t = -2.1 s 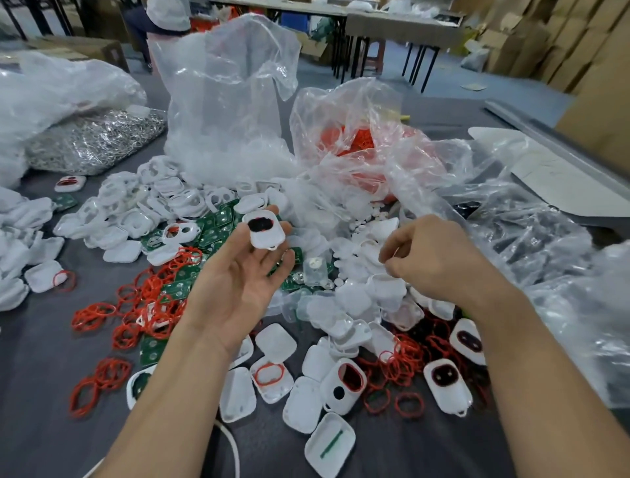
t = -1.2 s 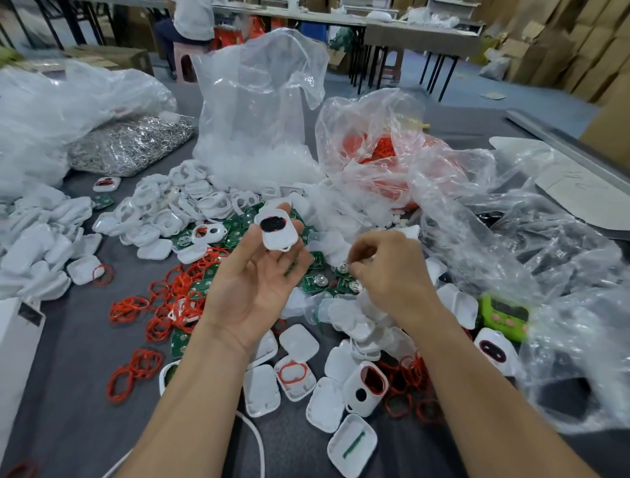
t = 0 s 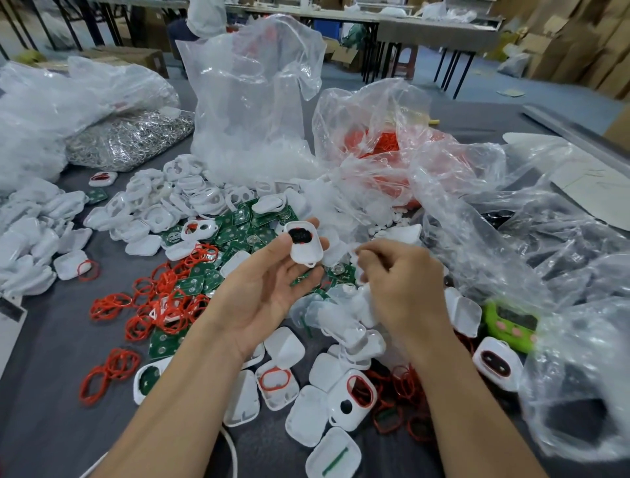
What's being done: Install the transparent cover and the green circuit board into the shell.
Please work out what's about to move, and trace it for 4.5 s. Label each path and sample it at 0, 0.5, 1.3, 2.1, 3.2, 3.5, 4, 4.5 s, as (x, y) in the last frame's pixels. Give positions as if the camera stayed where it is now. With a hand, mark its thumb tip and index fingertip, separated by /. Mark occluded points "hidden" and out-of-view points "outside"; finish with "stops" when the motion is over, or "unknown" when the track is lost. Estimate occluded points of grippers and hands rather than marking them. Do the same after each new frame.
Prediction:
white front shell with dark window: (304, 243) (305, 244) (328, 260) (334, 270) (324, 260) (331, 267) (271, 227) (302, 244)
transparent cover: (362, 281) (349, 281) (347, 248) (334, 266) (323, 256) (331, 263) (270, 223) (301, 241)
left hand: (293, 235)/(320, 227) (294, 236)/(321, 227) (329, 256)/(344, 236) (334, 260)/(352, 246) (319, 249)/(345, 239) (327, 258)/(349, 249) (263, 223)/(294, 216) (295, 238)/(318, 230)
right hand: (361, 249)/(355, 260) (349, 267)/(356, 274) (361, 238)/(361, 243) (334, 251)/(355, 270) (372, 221)/(356, 249) (329, 255)/(331, 249) (353, 274)/(347, 271) (346, 292)/(347, 285)

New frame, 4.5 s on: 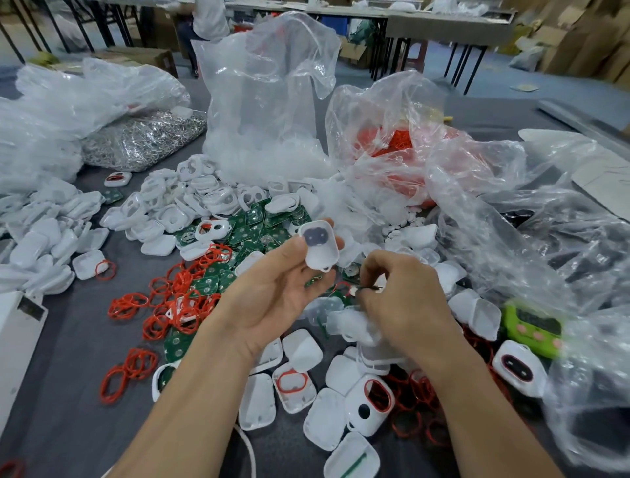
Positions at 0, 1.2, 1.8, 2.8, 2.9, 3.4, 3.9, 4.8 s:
white front shell with dark window: (319, 245) (341, 265) (340, 263) (348, 287) (348, 288) (348, 288) (350, 286) (337, 291)
transparent cover: (318, 242) (341, 262) (339, 260) hidden hidden hidden hidden hidden
green circuit board: (350, 292) (375, 253) (399, 263) (357, 278) (357, 279) (356, 281) (355, 280) (338, 289)
left hand: (311, 239)/(335, 232) (333, 253)/(358, 249) (340, 260)/(357, 240) (347, 263)/(371, 269) (346, 262)/(370, 268) (346, 264)/(371, 268) (346, 267)/(370, 267) (343, 274)/(364, 262)
right hand: (361, 293)/(363, 287) (381, 248)/(381, 238) (402, 255)/(403, 245) (367, 258)/(362, 258) (367, 259)/(362, 259) (359, 261)/(359, 262) (355, 261)/(356, 255) (361, 259)/(357, 260)

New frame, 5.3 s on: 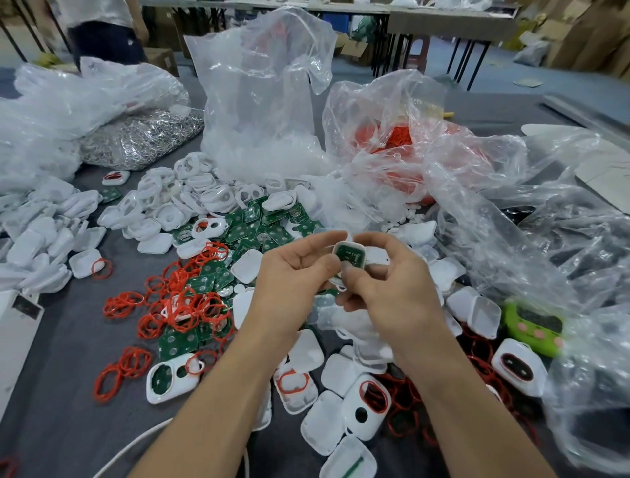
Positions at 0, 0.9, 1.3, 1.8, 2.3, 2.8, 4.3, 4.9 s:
white front shell with dark window: (348, 258) (350, 279) (350, 279) (351, 280) (354, 275) (353, 276) (354, 273) (347, 276)
green circuit board: (349, 256) (350, 274) (350, 275) (351, 276) (353, 271) (352, 271) (353, 266) (347, 271)
left hand: (335, 260)/(348, 239) (341, 267)/(351, 248) (345, 263)/(351, 244) (341, 269)/(350, 250) (344, 271)/(354, 248) (354, 282)/(355, 251) (354, 272)/(361, 250) (341, 258)/(352, 248)
right hand: (342, 265)/(352, 242) (351, 263)/(354, 274) (353, 264)/(355, 276) (353, 266)/(354, 276) (360, 258)/(355, 270) (359, 258)/(354, 273) (361, 256)/(351, 257) (353, 262)/(343, 262)

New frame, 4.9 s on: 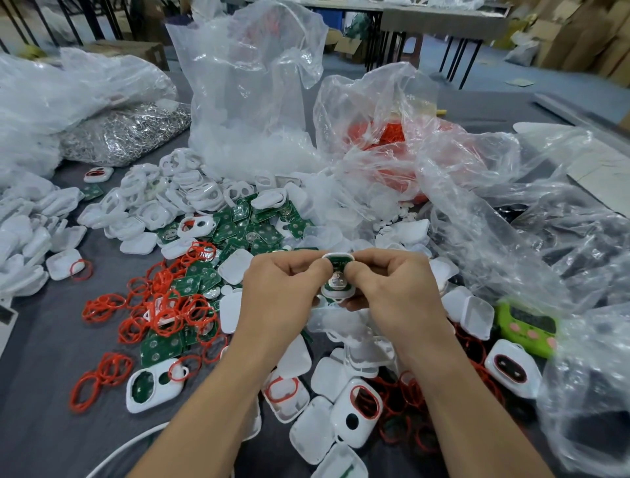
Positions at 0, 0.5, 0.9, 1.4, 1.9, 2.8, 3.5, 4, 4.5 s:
white front shell with dark window: (338, 277) (337, 280) (345, 278) (339, 276) (345, 274) (336, 276) (314, 250) (294, 242) (293, 243)
green circuit board: (338, 272) (337, 276) (344, 273) (339, 270) (345, 268) (335, 267) (313, 248) (292, 240) (291, 240)
white back cover: (294, 357) (294, 357) (294, 357) (294, 357) (294, 357) (294, 357) (294, 357) (289, 369) (359, 272)
left hand: (331, 258)/(342, 248) (331, 262)/(343, 255) (339, 271)/(354, 251) (341, 279)/(346, 254) (338, 274)/(352, 252) (334, 264)/(349, 260) (301, 244)/(329, 233) (276, 234)/(305, 224) (278, 237)/(306, 228)
right hand: (344, 263)/(333, 263) (342, 264)/(335, 269) (351, 263)/(342, 262) (347, 269)/(334, 264) (351, 261)/(340, 257) (342, 262)/(345, 268) (359, 267)/(361, 278) (290, 364)/(270, 344) (350, 266)/(355, 261)

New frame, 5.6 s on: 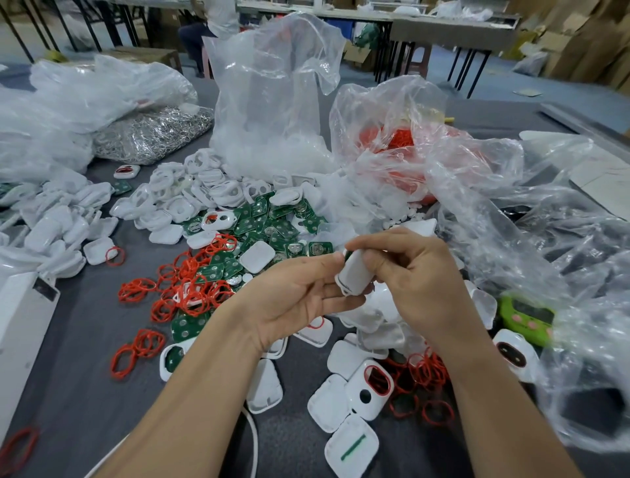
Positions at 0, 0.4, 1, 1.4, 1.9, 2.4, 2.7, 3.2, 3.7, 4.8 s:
white front shell with dark window: (346, 276) (348, 276) (348, 277) (350, 275) (352, 272) (351, 274) (349, 267) stops
white back cover: (355, 272) (351, 273) (349, 273) (351, 272) (352, 269) (351, 271) (349, 264) stops
left hand: (347, 255)/(372, 263) (345, 255)/(369, 260) (348, 265)/(368, 262) (346, 266)/(362, 252) (348, 264)/(364, 247) (356, 271)/(367, 252) (358, 269)/(365, 247) (354, 264)/(362, 243) (354, 254)/(362, 240) (352, 263)/(356, 250)
right hand: (364, 254)/(349, 244) (354, 253)/(343, 242) (351, 247)/(348, 256) (355, 247)/(351, 263) (358, 251)/(355, 250) (357, 253)/(359, 256) (356, 245)/(354, 248) (354, 258)/(349, 236) (359, 262)/(352, 250) (353, 267)/(356, 252)

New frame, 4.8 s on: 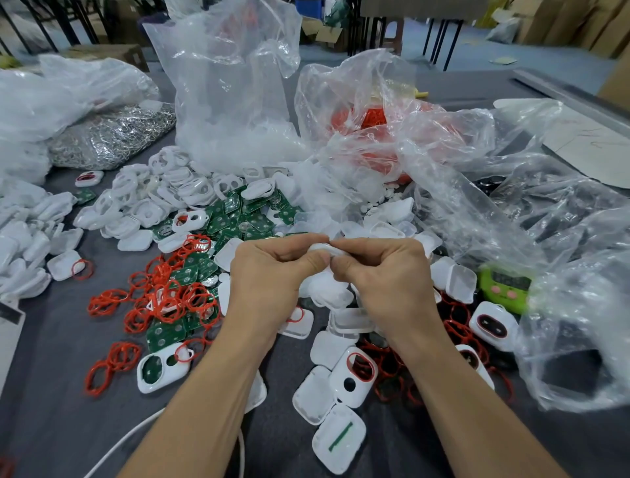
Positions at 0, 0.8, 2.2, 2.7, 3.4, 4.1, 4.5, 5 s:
white front shell with dark window: (325, 253) (335, 240) (340, 256) (340, 249) (344, 245) (342, 244) (336, 249) (326, 254)
white back cover: (325, 250) hidden hidden (342, 248) (344, 245) (343, 244) (338, 249) hidden
left hand: (327, 252)/(328, 238) (330, 263)/(323, 223) (329, 255)/(344, 236) (344, 264)/(346, 226) (340, 274)/(341, 216) (345, 255)/(339, 219) (334, 262)/(338, 228) (322, 253)/(329, 230)
right hand: (329, 256)/(330, 241) (337, 255)/(339, 222) (341, 250)/(333, 248) (344, 247)/(324, 246) (352, 254)/(315, 243) (335, 274)/(324, 236) (336, 268)/(329, 232) (334, 260)/(338, 253)

